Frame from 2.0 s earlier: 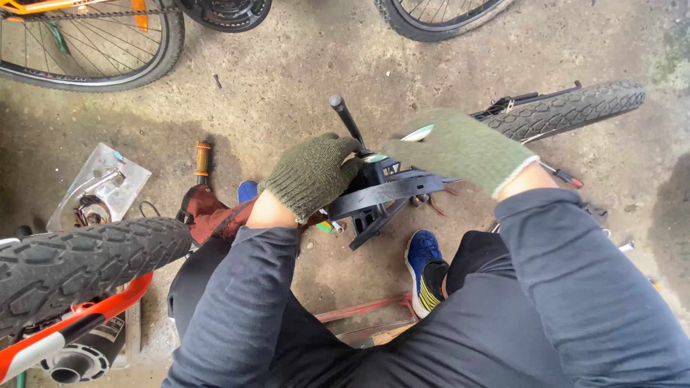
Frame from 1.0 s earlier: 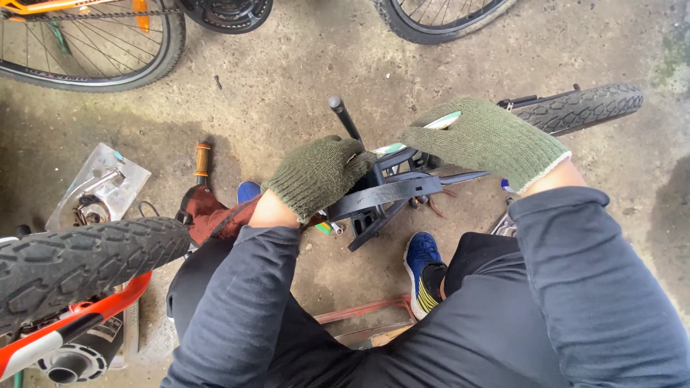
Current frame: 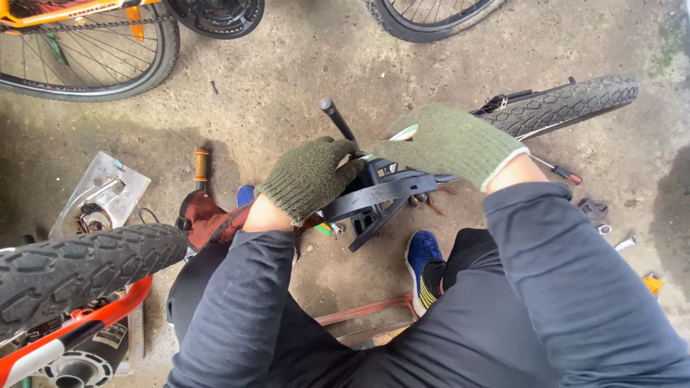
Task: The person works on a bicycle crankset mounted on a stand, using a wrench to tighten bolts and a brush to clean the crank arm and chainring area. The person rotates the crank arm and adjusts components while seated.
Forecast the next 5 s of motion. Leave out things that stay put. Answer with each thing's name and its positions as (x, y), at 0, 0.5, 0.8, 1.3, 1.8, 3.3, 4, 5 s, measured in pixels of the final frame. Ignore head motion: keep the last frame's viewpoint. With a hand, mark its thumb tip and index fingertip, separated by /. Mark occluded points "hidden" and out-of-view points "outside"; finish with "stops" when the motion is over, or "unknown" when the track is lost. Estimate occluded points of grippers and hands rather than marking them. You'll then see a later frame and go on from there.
white and green toothbrush: (379, 148) (386, 141) (391, 129) (413, 114) (404, 130) (386, 145) (398, 138) (399, 144)
left hand: (353, 161)/(351, 152) (359, 162)/(358, 152) (355, 157)/(358, 143) (354, 156)/(355, 153) (356, 163)/(353, 158) (360, 169)/(355, 161) (369, 142)/(366, 143) (371, 151)/(357, 139)
right hand: (376, 152)/(384, 140) (376, 145)/(383, 131) (387, 129)/(382, 112) (408, 105)/(410, 97) (385, 130)/(402, 137) (369, 143)/(378, 145) (384, 131)/(391, 132) (385, 141)/(383, 138)

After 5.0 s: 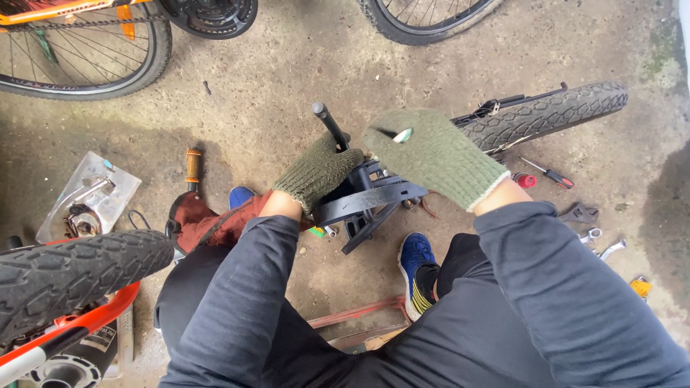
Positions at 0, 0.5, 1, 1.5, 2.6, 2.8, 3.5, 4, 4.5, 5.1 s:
white and green toothbrush: (388, 145) (389, 144) (391, 144) (383, 152) (394, 129) (389, 134) (379, 143) (370, 150) (377, 142) (403, 142)
black bicycle crank arm: (333, 128) (330, 126) (331, 126) (333, 127) (332, 121) (333, 128) (341, 130) (350, 119) (355, 115) (356, 118)
left hand: (362, 153)/(349, 141) (354, 146)/(355, 138) (352, 143)/(356, 135) (355, 146)/(360, 138) (341, 137)/(339, 124) (333, 133)/(329, 118) (335, 125)/(339, 109) (332, 131)/(345, 104) (331, 132)/(353, 103) (328, 131)/(351, 106)
right hand: (374, 143)/(373, 140) (373, 146)/(374, 140) (380, 149)/(369, 137) (366, 148)/(369, 144) (368, 117)/(374, 112) (369, 112)/(375, 108) (361, 134)/(365, 144) (342, 140)/(349, 129) (353, 130)/(353, 126) (386, 145)/(386, 130)

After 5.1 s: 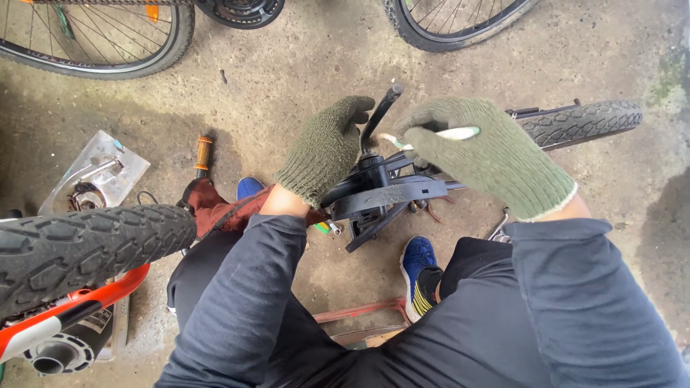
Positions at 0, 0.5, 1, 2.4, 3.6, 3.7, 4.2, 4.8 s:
white and green toothbrush: (426, 138) (414, 144) (393, 134) (334, 120) (377, 231) (398, 233) (469, 154) (416, 99)
black bicycle crank arm: (378, 114) (384, 111) (384, 111) (376, 115) (369, 143) (369, 143) (380, 131) (378, 100)
left hand: (349, 126)/(372, 103) (350, 137)/(361, 129) (380, 148)/(373, 135) (367, 113)/(367, 81) (406, 229)/(415, 173) (414, 238)/(424, 193) (369, 185)/(388, 135) (376, 106)/(362, 55)
right hand: (410, 139)/(409, 126) (419, 155)/(409, 144) (379, 139)/(386, 121) (385, 104)/(387, 65) (371, 264)/(369, 219) (383, 235)/(388, 191) (460, 160)/(457, 117) (414, 118)/(418, 93)

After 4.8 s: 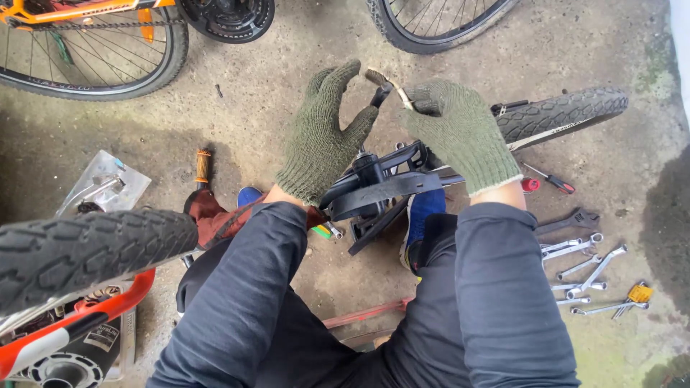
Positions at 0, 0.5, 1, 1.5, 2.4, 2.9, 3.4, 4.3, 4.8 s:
white and green toothbrush: (410, 106) (418, 99) (435, 111) (420, 125) (428, 119) (401, 116) (410, 128) (433, 127) (402, 162)
black bicycle crank arm: (373, 108) (376, 115) (368, 113) (372, 116) (370, 117) (368, 116) (367, 125) (372, 115) (359, 125)
left hand: (371, 113)/(356, 67) (382, 120)/(363, 68) (371, 119)/(375, 101) (373, 123)/(368, 94) (375, 123)/(369, 92) (375, 125)/(375, 107) (375, 131)/(379, 111) (374, 130)/(384, 95) (363, 127)/(368, 110)
right hand: (409, 123)/(411, 99) (412, 113)/(412, 93) (436, 132)/(439, 99) (428, 146)/(422, 110) (429, 140)/(427, 101) (407, 140)/(401, 104) (416, 146)/(409, 116) (442, 141)/(445, 125) (420, 174)/(420, 168)

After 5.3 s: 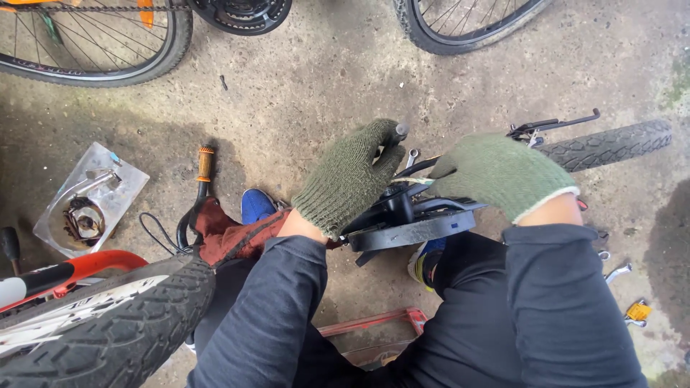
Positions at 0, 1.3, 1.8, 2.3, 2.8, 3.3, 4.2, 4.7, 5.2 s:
white and green toothbrush: (429, 181) (444, 161) (436, 148) (433, 153) (433, 151) (432, 149) (445, 144) (443, 121) (420, 153)
black bicycle crank arm: (388, 147) (387, 147) (387, 147) (387, 147) (388, 145) (368, 148) (361, 148) (358, 156) (350, 156)
left hand: (399, 148)/(398, 142) (377, 183)/(385, 180) (371, 184)/(381, 176) (366, 181)/(373, 176) (401, 158)/(396, 119) (385, 135)/(379, 132) (359, 140)/(358, 128) (351, 148)/(342, 148) (345, 161)/(336, 155)
right hand: (437, 192)/(431, 182) (461, 158)/(453, 128) (431, 145)/(421, 144) (433, 153)/(424, 149) (429, 152)/(427, 157) (429, 145)/(429, 152) (450, 138)/(445, 140) (441, 95)/(434, 109) (400, 135)/(411, 142)

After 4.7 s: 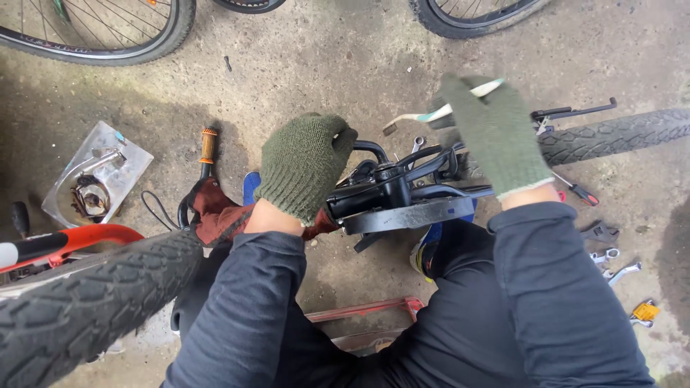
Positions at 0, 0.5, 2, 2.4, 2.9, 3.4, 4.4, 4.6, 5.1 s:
white and green toothbrush: (444, 110) (419, 143) (457, 183) (470, 220) (462, 188) (461, 191) (455, 181) (456, 187) (451, 188)
left hand: (348, 135)/(340, 136) (343, 150)/(334, 143) (414, 227)/(409, 190) (392, 203)/(393, 173) (380, 202)/(365, 160) (385, 211)/(381, 156) (379, 218)/(370, 173) (377, 224)/(370, 173) (387, 228)/(376, 176)
right hand: (443, 82)/(436, 97) (398, 123)/(411, 131) (445, 169)/(449, 165) (469, 214)/(468, 200) (454, 175)/(452, 177) (498, 196)/(461, 175) (491, 181)/(456, 175) (493, 187)/(457, 183) (479, 168)/(455, 190)

